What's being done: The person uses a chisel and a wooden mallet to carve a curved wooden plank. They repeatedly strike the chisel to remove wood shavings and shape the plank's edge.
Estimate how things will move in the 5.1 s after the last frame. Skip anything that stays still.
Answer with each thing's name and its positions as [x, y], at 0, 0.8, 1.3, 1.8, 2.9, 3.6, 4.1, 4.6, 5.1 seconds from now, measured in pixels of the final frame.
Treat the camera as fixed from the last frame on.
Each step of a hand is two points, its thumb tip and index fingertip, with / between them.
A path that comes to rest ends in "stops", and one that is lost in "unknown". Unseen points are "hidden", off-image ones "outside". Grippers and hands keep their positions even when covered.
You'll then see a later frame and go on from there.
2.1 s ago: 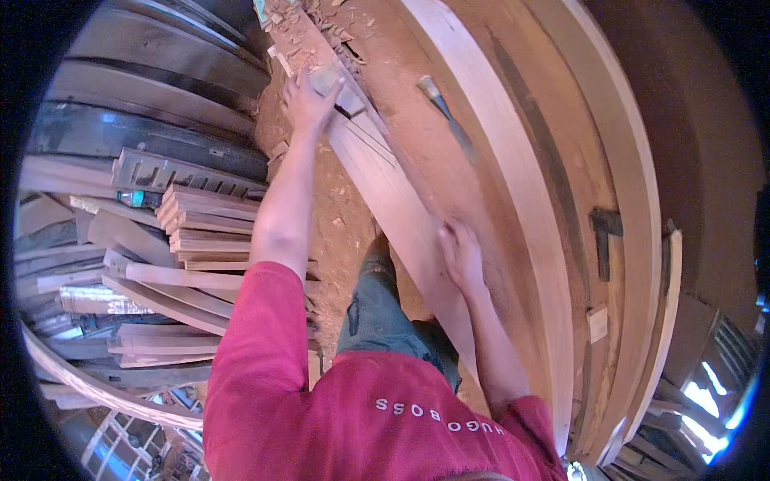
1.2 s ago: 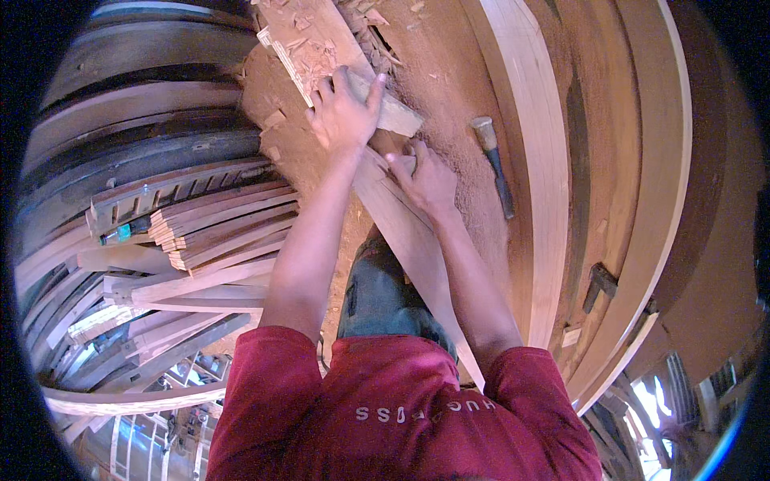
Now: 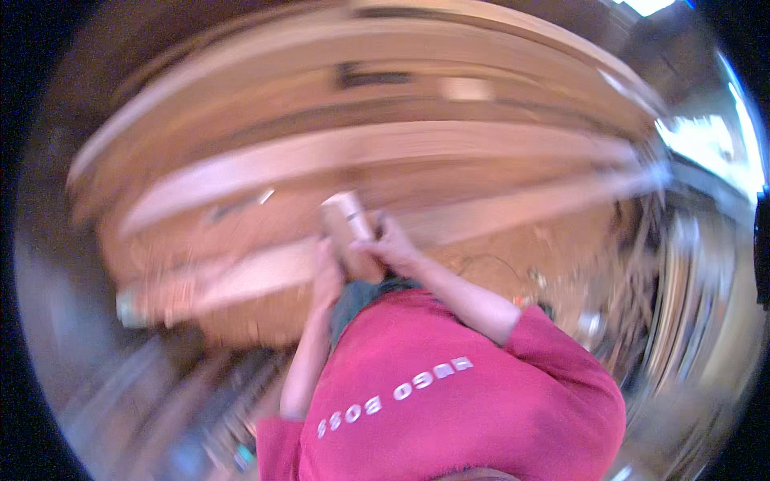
short-handled metal hatchet: [365, 76] [365, 76] [365, 76] [365, 76] [367, 81] [365, 126] [354, 245] [341, 241] [338, 250]
pinkish flat wood block: [360, 231] [445, 362] hidden hidden hidden hidden hidden hidden hidden
left hand: [335, 240]/[332, 229] [492, 221]/[476, 225] [475, 230]/[464, 232] [388, 278]/[388, 272] [393, 363]/[390, 366] [410, 359]/[411, 357] [425, 372]/[426, 370] [429, 374]/[431, 370] [441, 365]/[446, 359]
right hand: [353, 247]/[364, 220] [453, 344]/[447, 335] [705, 282]/[702, 272] [466, 286]/[469, 280] [376, 94]/[379, 73] [367, 140]/[361, 125] [361, 249]/[355, 232] [355, 240]/[350, 225] [355, 243]/[356, 235]

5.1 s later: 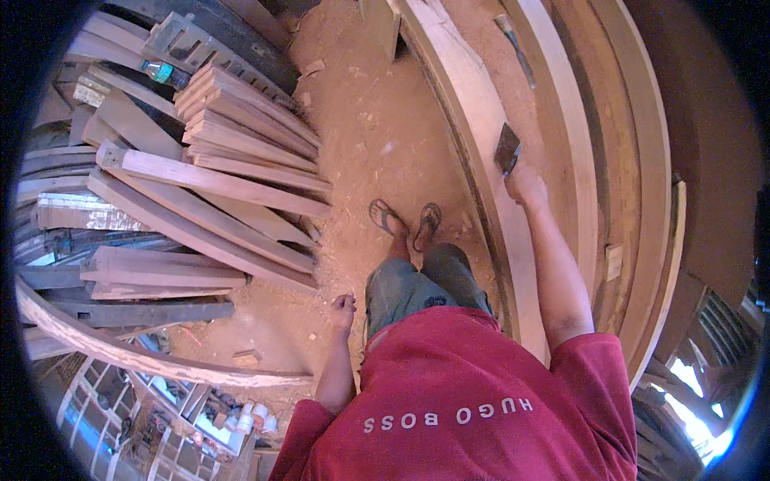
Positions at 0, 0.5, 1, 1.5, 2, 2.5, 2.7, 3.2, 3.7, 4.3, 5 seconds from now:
chisel with wooden handle: [516, 48] [516, 48] [516, 48] [516, 48] [516, 48] [507, 51] [508, 47] [478, 2] [483, 16] [488, 19] [499, 20]
short-handled metal hatchet: [509, 159] [508, 158] [519, 158] [500, 99] [555, 81] [565, 85] [564, 87] [566, 83] stops
left hand: [349, 293]/[353, 297] [353, 273]/[357, 277] [358, 260]/[356, 260] [321, 162]/[325, 170] [474, 49]/[463, 44] [511, 38]/[488, 33] [509, 31]/[487, 27] outside [489, 6]/[479, 7] [496, 13]/[488, 14] [503, 22]/[503, 19]
right hand: [517, 177]/[518, 176] [516, 174]/[516, 171] [516, 176]/[523, 165] [504, 115]/[508, 109] [548, 87]/[552, 79] [557, 88]/[560, 93] [555, 89]/[558, 95] [556, 84]/[558, 91] stops

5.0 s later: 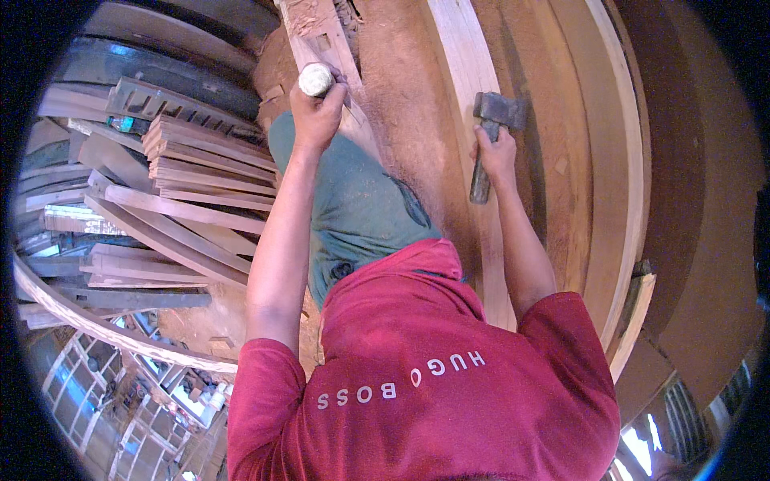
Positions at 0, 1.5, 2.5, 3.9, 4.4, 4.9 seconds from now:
chisel with wooden handle: [327, 87] [328, 79] [300, 102] [394, 136] [388, 131] [355, 109]
short-handled metal hatchet: [493, 129] [372, 59] [497, 179] [508, 179] stops
left hand: [342, 83]/[341, 79] [351, 86]/[349, 79] [317, 101]/[306, 94] [410, 157]/[423, 131] [404, 150]/[413, 123] [370, 119]/[358, 94]
right hand: [478, 128]/[485, 137] [367, 81]/[400, 76] [484, 178]/[491, 174] [494, 178]/[498, 183] stops

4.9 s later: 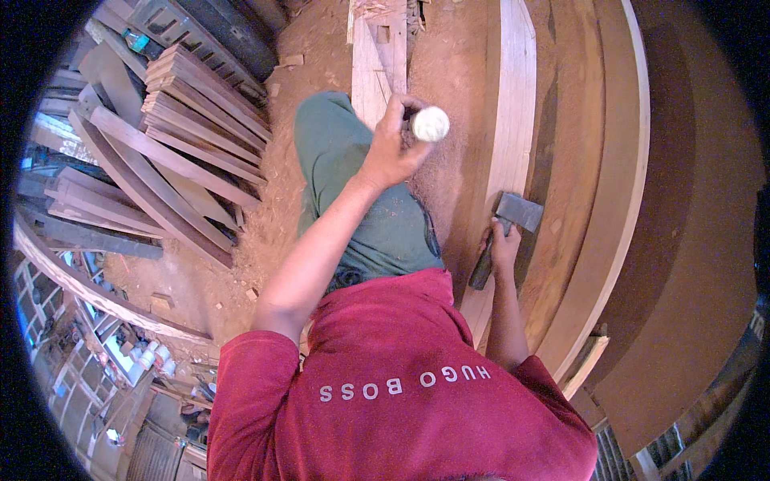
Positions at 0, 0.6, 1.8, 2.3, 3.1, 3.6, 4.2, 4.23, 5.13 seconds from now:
chisel with wooden handle: [415, 124] [434, 82] [419, 63] [415, 50] [418, 45] [416, 48] [418, 48] [418, 49] [410, 50]
short-handled metal hatchet: [508, 224] [502, 196] [485, 162] [490, 158] [485, 155] [482, 150] [497, 134] [500, 131] [514, 96]
left hand: [428, 141]/[427, 112] [458, 98]/[451, 75] [449, 60]/[435, 52] [446, 52]/[428, 36] [448, 45]/[430, 30] [445, 54]/[430, 32] [447, 57]/[431, 31] [447, 57]/[431, 30] [442, 49]/[421, 36]
right hand: [497, 219]/[496, 226] [484, 196]/[487, 203] [463, 165]/[466, 173] [471, 159]/[475, 167] [466, 157]/[472, 164] [462, 153]/[468, 160] [474, 141]/[481, 152] [476, 139]/[483, 150] [482, 106]/[495, 111]

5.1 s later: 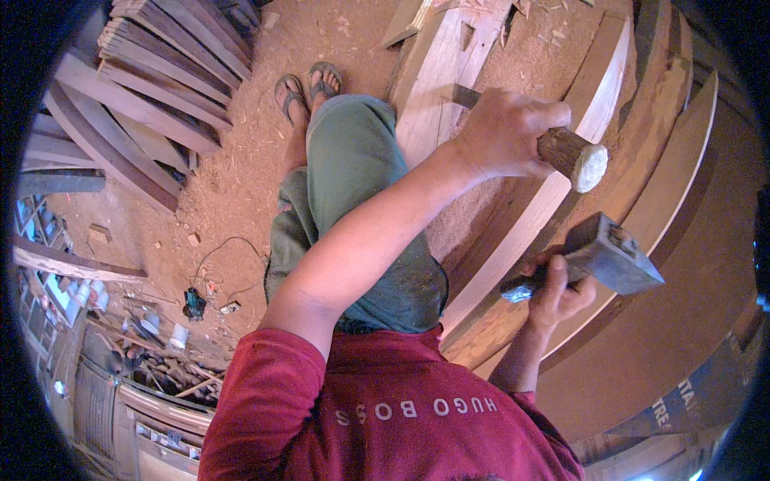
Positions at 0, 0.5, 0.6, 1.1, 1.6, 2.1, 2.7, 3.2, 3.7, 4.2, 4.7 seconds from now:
chisel with wooden handle: [526, 131] [524, 130] [523, 130] [522, 130] [522, 139] [522, 137] [519, 130] [509, 154] [524, 137] stops
short-handled metal hatchet: [590, 262] [634, 244] [661, 299] [635, 290] [614, 284] [614, 280] [636, 342] [618, 277] [604, 265] stops
left hand: [562, 161]/[553, 131] [556, 158]/[549, 132] [557, 159]/[549, 134] [556, 165]/[550, 140] [548, 168]/[548, 147] [545, 165]/[549, 143] [546, 159]/[543, 133] [533, 184]/[540, 163] [554, 164]/[550, 143] stops
right hand: [559, 253]/[562, 252] [597, 240]/[607, 240] [625, 268]/[629, 264] [601, 261]/[603, 258] [584, 263]/[581, 265] [584, 262]/[585, 261] [581, 257]/[588, 248] [586, 252]/[586, 252] [573, 247]/[571, 248] [569, 247]/[564, 247] [566, 244]/[565, 245]

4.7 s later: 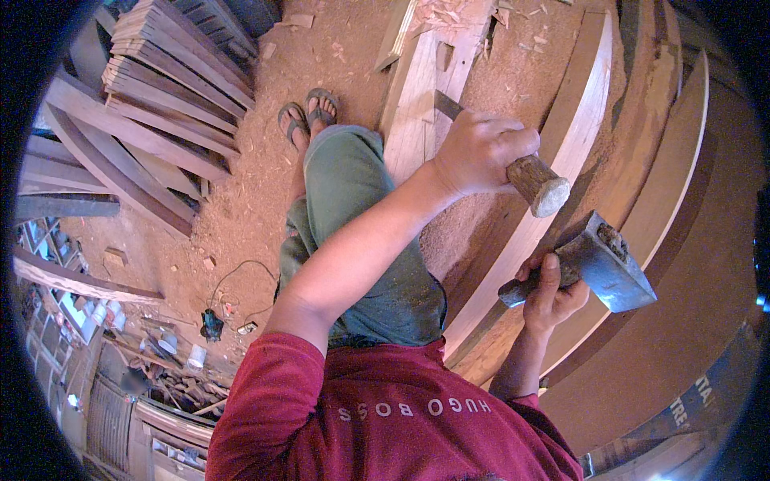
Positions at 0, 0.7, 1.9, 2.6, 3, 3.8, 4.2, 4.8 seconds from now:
chisel with wooden handle: [498, 150] [495, 142] [507, 125] [499, 126] [498, 132] [495, 127] [492, 127] [497, 166]
short-handled metal hatchet: [587, 267] [596, 270] [590, 271] [582, 261] [581, 260] [608, 275] [640, 377] [616, 298]
left hand: [534, 169]/[525, 152] [526, 167]/[515, 143] [545, 159]/[533, 124] [537, 154]/[520, 125] [534, 160]/[522, 131] [531, 154]/[517, 128] [518, 149]/[522, 124] [525, 184]/[526, 162]
right hand: [551, 253]/[552, 254] [554, 260]/[568, 246] [556, 251]/[557, 255] [547, 245]/[546, 248] [547, 243]/[542, 249] [558, 245]/[565, 238] [574, 278]/[581, 264] [591, 272]/[586, 270]

